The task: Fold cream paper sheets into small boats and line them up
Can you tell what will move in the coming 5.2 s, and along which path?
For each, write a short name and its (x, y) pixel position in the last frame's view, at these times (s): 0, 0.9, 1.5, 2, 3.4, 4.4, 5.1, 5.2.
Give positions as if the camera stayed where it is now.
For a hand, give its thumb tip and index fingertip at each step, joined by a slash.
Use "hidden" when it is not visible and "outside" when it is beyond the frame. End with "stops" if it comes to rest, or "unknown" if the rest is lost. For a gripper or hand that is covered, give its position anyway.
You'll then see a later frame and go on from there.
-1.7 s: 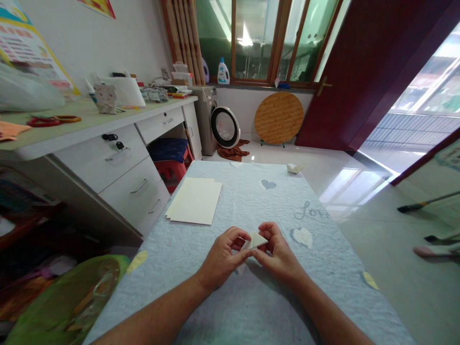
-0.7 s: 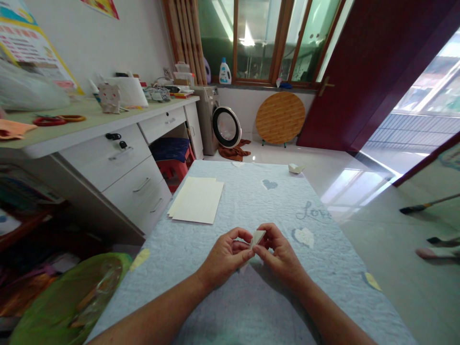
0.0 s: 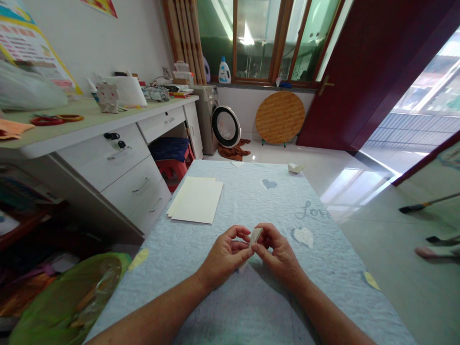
cream paper folded into a boat: (254, 238) (254, 237) (251, 242) (251, 245) (250, 247) (250, 246) (252, 243) (250, 247)
left hand: (257, 250)/(250, 237) (255, 245)/(247, 235) (250, 248)/(245, 239) (249, 248)/(247, 242) (255, 258)/(251, 228) (247, 237)/(248, 233) (247, 249)/(251, 239) (247, 250)/(250, 243)
right hand: (253, 245)/(254, 234) (254, 244)/(254, 231) (262, 246)/(259, 244) (256, 242)/(258, 242) (255, 238)/(259, 251) (256, 242)/(257, 241) (266, 253)/(254, 243) (265, 255)/(253, 245)

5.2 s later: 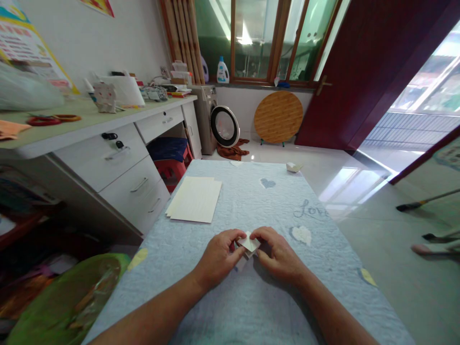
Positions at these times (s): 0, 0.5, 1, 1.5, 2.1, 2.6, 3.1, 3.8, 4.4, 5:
left hand: (245, 248)/(249, 242) (241, 250)/(244, 248) (238, 244)/(239, 249) (239, 240)/(237, 243) (239, 240)/(236, 241) (241, 242)/(237, 242) (235, 242)/(238, 238) (237, 241)/(240, 237) (245, 239)/(242, 238) (243, 247)/(246, 252)
right hand: (263, 254)/(251, 243) (259, 253)/(250, 248) (254, 246)/(251, 249) (253, 241)/(254, 246) (253, 241)/(250, 242) (246, 242)/(247, 243) (257, 242)/(246, 230) (251, 243)/(252, 244) (251, 244)/(253, 245) (260, 250)/(251, 246)

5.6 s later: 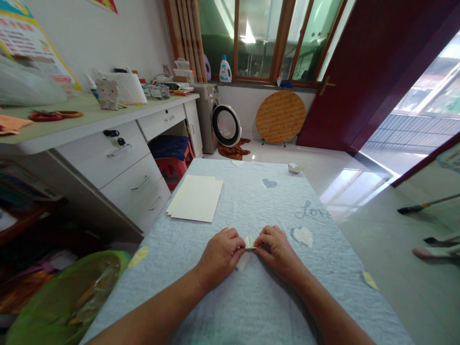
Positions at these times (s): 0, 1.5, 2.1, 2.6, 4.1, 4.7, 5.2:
left hand: (243, 249)/(245, 254) (248, 251)/(251, 251) (240, 260)/(250, 250) (235, 261)/(244, 258) (245, 247)/(245, 248) (248, 245)/(250, 250) (243, 241)/(244, 246)
right hand: (257, 248)/(255, 251) (256, 241)/(255, 242) (253, 240)/(255, 240) (261, 243)/(258, 239) (256, 246)/(252, 247) (255, 246)/(250, 248) (261, 241)/(259, 245)

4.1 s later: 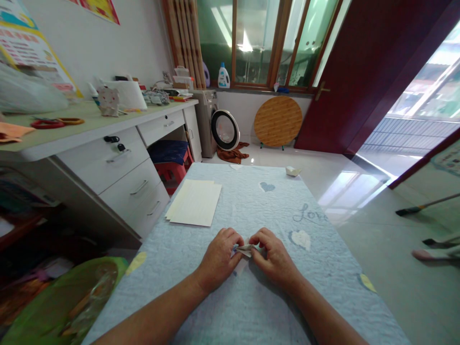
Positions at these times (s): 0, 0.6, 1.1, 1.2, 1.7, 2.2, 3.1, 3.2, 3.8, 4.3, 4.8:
cream paper folded into a boat: (246, 249) (246, 249) (247, 246) (247, 246) (246, 242) (243, 240) (242, 247) (242, 247) (244, 246) (243, 248) (240, 245)
left hand: (243, 251)/(243, 252) (246, 249)/(248, 254) (241, 245)/(242, 250) (240, 242)/(241, 247) (237, 232)/(235, 237) (237, 231)/(235, 236) (248, 251)/(246, 250) (247, 250)/(246, 250) (243, 241)/(241, 244) (240, 236)/(241, 246) (249, 247)/(244, 253)
right hand: (254, 249)/(250, 250) (253, 250)/(248, 252) (259, 245)/(257, 248) (261, 243)/(258, 246) (264, 247)/(260, 246) (261, 247)/(246, 246) (253, 249)/(251, 247) (255, 249)/(252, 241) (251, 246)/(255, 260) (249, 248)/(251, 258) (247, 248)/(253, 263)

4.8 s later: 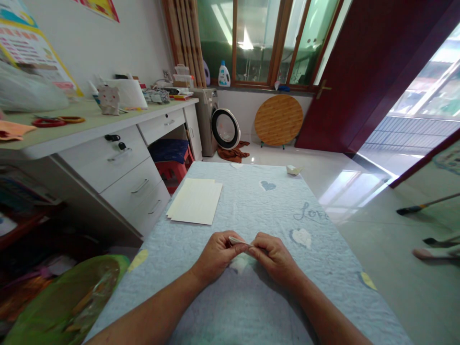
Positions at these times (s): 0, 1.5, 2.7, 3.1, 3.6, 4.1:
cream paper folded into a boat: (241, 243) (248, 237) (248, 248) (250, 248) (251, 257) (248, 257)
left hand: (250, 245)/(245, 251) (240, 232)/(240, 236) (251, 250)/(254, 245) (255, 255)/(254, 240) (255, 250)/(255, 239) (252, 253)/(252, 238)
right hand: (248, 246)/(254, 260) (260, 232)/(257, 245) (255, 242)/(256, 239) (253, 248)/(253, 234) (251, 248)/(250, 234) (249, 253)/(246, 236)

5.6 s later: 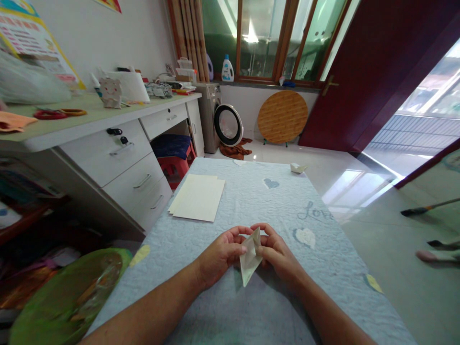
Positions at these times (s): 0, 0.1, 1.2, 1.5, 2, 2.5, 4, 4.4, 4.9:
left hand: (247, 253)/(252, 234) (247, 253)/(251, 233) (248, 252)/(253, 236) (254, 250)/(255, 241) (252, 250)/(256, 243) (248, 245)/(250, 235) (247, 244)/(255, 234) (248, 246)/(256, 243) (246, 249)/(252, 233)
right hand: (256, 251)/(251, 232) (258, 248)/(252, 232) (251, 252)/(256, 248) (249, 252)/(254, 247) (249, 250)/(253, 246) (250, 250)/(250, 249) (254, 250)/(250, 249) (253, 258)/(249, 251) (249, 258)/(247, 253)

